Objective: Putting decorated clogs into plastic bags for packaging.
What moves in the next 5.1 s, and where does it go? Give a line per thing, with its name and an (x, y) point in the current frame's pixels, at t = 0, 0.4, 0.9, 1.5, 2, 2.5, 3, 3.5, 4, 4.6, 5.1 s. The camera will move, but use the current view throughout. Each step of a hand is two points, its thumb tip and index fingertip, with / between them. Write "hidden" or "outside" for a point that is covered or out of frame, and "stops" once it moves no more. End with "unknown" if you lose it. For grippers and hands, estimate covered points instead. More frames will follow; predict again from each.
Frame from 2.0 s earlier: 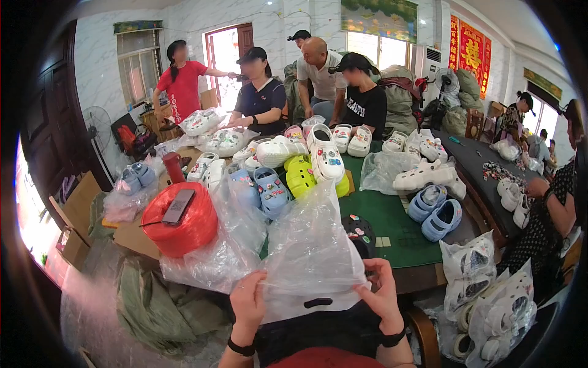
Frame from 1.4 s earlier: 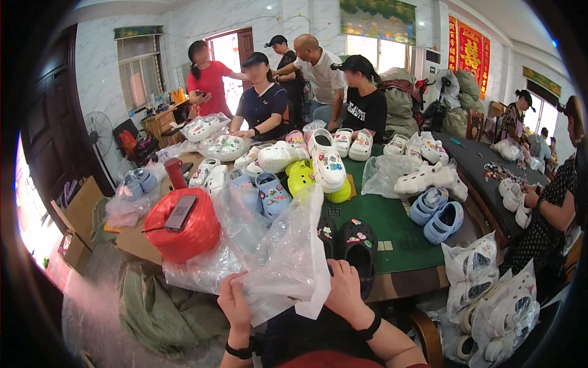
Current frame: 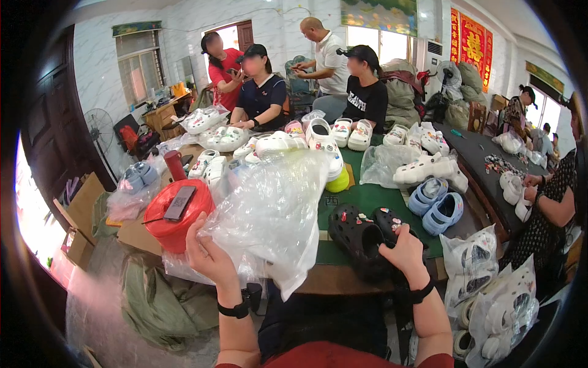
clear plastic bag with white handle: (274, 216) (317, 222) (323, 228) (323, 216) (331, 225) (328, 226) (324, 221) (327, 218) (319, 216) (350, 215) (352, 219)
pair of black decorated clogs: (367, 239) (387, 228) (394, 233) (384, 269) (386, 279) (383, 281) (386, 279) (384, 274) (369, 274) (357, 278) (356, 268)
left hand: (204, 233)/(203, 220) (290, 247)/(291, 237) (301, 273)/(312, 253) (326, 253)/(330, 244) (325, 265)/(331, 248) (345, 266)/(344, 249) (365, 239)/(362, 236) (386, 227)/(384, 223) (363, 223)/(361, 221) (381, 249)/(384, 245) (342, 261)/(347, 236)
right hand: (381, 244)/(399, 231) (381, 241)/(403, 235) (404, 242)/(416, 243) (417, 293)/(419, 278) (398, 301)/(413, 302) (385, 305)/(402, 310) (385, 306)/(403, 307) (383, 294)/(399, 294) (381, 273)/(385, 276) (374, 262)/(370, 260) (370, 254)/(365, 255)

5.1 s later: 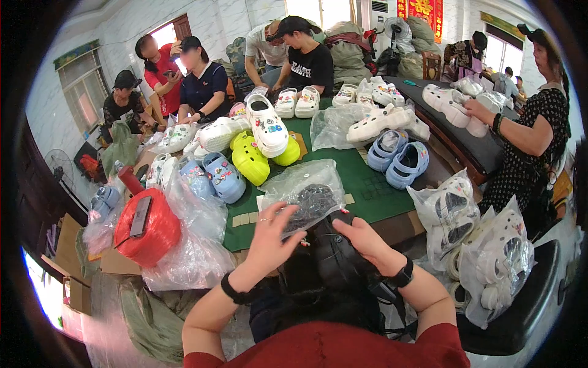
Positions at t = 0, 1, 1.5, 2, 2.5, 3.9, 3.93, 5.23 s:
clear plastic bag with white handle: (303, 191) (299, 201) (301, 200) (306, 194) (300, 203) (299, 211) (299, 211) (287, 220)
pair of black decorated clogs: (322, 241) (316, 242) (316, 243) (316, 242) (307, 248) stops
left hand: (304, 237)/(302, 210) (271, 257)/(270, 244) (260, 255)/(260, 247) (294, 277)/(266, 235) (268, 272)/(252, 244) (263, 270)/(262, 265) (260, 274)/(260, 269) (274, 285)/(269, 289)
right hand: (332, 223)/(329, 225) (334, 239)/(337, 222) (358, 245)/(363, 230) (359, 251)/(358, 225) (355, 260)/(357, 236) (359, 228)/(360, 226) (359, 230)/(359, 228) (351, 249)/(353, 243)

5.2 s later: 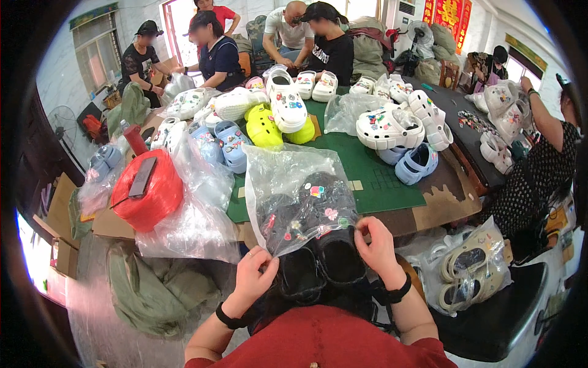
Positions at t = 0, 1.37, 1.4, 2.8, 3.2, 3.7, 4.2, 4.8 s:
clear plastic bag with white handle: (299, 196) (300, 189) (299, 190) (273, 203) (279, 200) (279, 206) (301, 202) (301, 208)
pair of black decorated clogs: (310, 232) (306, 212) (306, 213) (282, 212) (289, 210) (287, 214) (304, 204) (300, 205)
left hand: (277, 261)/(270, 265) (282, 248)/(281, 244) (281, 249)/(280, 245) (277, 254)/(262, 249) (281, 258)/(269, 241) (312, 275)/(303, 253) (305, 265)/(305, 247) (263, 247)/(261, 233)
right hand: (358, 234)/(361, 228) (307, 273)/(311, 246) (306, 270)/(311, 245) (329, 248)/(325, 240) (341, 223)/(340, 211) (329, 231)/(328, 228) (344, 237)/(344, 233) (328, 257)/(341, 233)

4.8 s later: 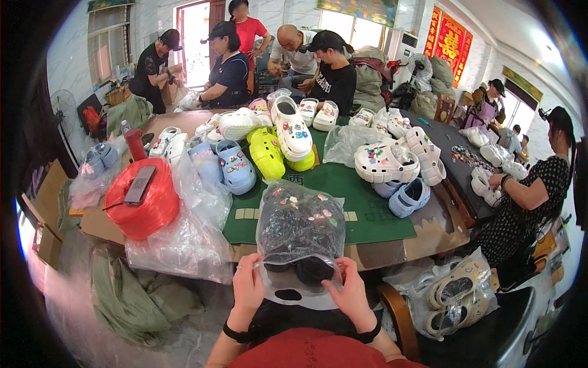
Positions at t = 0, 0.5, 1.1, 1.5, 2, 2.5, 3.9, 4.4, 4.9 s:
clear plastic bag with white handle: (300, 235) (302, 240) (299, 236) (304, 230) (311, 233) (422, 222) (453, 232) stops
pair of black decorated clogs: (301, 232) (307, 237) (308, 229) (305, 228) (309, 228) (417, 213) (452, 234) stops
white decorated clog: (386, 162) (386, 162) (386, 162) (386, 162) (386, 162) (386, 162) (386, 162) (380, 161) (293, 211)
white decorated clog: (426, 155) (426, 155) (426, 155) (426, 155) (426, 155) (426, 155) (426, 155) (426, 155) (409, 189)
left hand: (259, 269)/(259, 256) (274, 276)/(254, 274) (267, 283)/(255, 274) (272, 294)/(261, 278) (272, 304)/(266, 278) (268, 308)/(264, 283) (273, 307)/(265, 287) (278, 308)/(268, 290) (287, 293)/(269, 260)
right hand: (323, 283)/(338, 261) (321, 284)/(344, 266) (324, 283)/(343, 251) (287, 279)/(297, 241) (299, 275)/(310, 242) (392, 262)/(426, 241) (410, 198)/(416, 186) (386, 176)/(392, 170) (301, 231)/(316, 222)

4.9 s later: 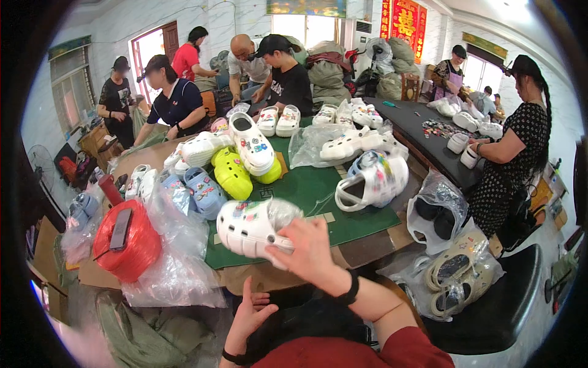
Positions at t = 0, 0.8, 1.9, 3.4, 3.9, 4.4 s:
white decorated clog: (259, 230) (255, 258) (257, 247) (263, 241) (271, 243) (275, 245)
white decorated clog: (373, 182) (378, 259) (371, 213) (329, 223) (320, 225) (316, 233)
left hand: (278, 308)/(255, 279) (278, 294)/(236, 267) (284, 285)/(255, 250) (281, 285)/(270, 253) (275, 286)/(269, 268) (280, 290)/(268, 277)
right hand: (272, 247)/(285, 235) (322, 274)/(319, 260) (361, 214)/(368, 197) (349, 229)/(348, 215) (346, 221)/(344, 216) (317, 231)/(317, 219)

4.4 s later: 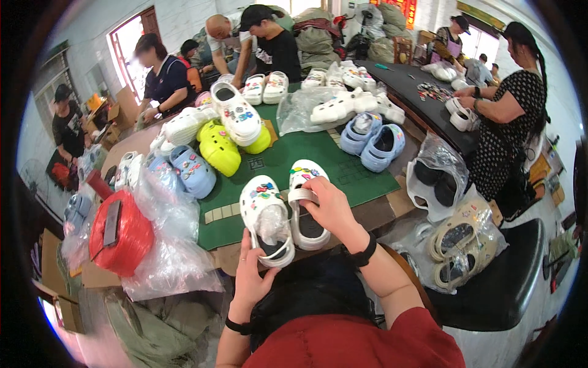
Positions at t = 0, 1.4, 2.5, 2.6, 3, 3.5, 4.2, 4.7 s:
white decorated clog: (266, 219) (268, 213) (265, 213) (255, 201) (266, 209) stops
crumpled clear plastic bag: (272, 224) (276, 219) (300, 202) (294, 217) (276, 281) (272, 275) (263, 275) (264, 239)
left hand: (276, 267)/(263, 254) (295, 259)/(257, 226) (293, 258)/(256, 226) (291, 260)/(258, 224) (274, 289)/(248, 244) (263, 274)/(243, 251) (171, 259)/(176, 248) (190, 259)/(182, 246)
right hand: (310, 200)/(309, 187) (278, 233)/(282, 207) (324, 225)/(334, 213) (331, 235)/(343, 219) (299, 268)/(289, 263) (285, 277)/(283, 244) (360, 216)/(356, 209) (308, 270)/(313, 227)

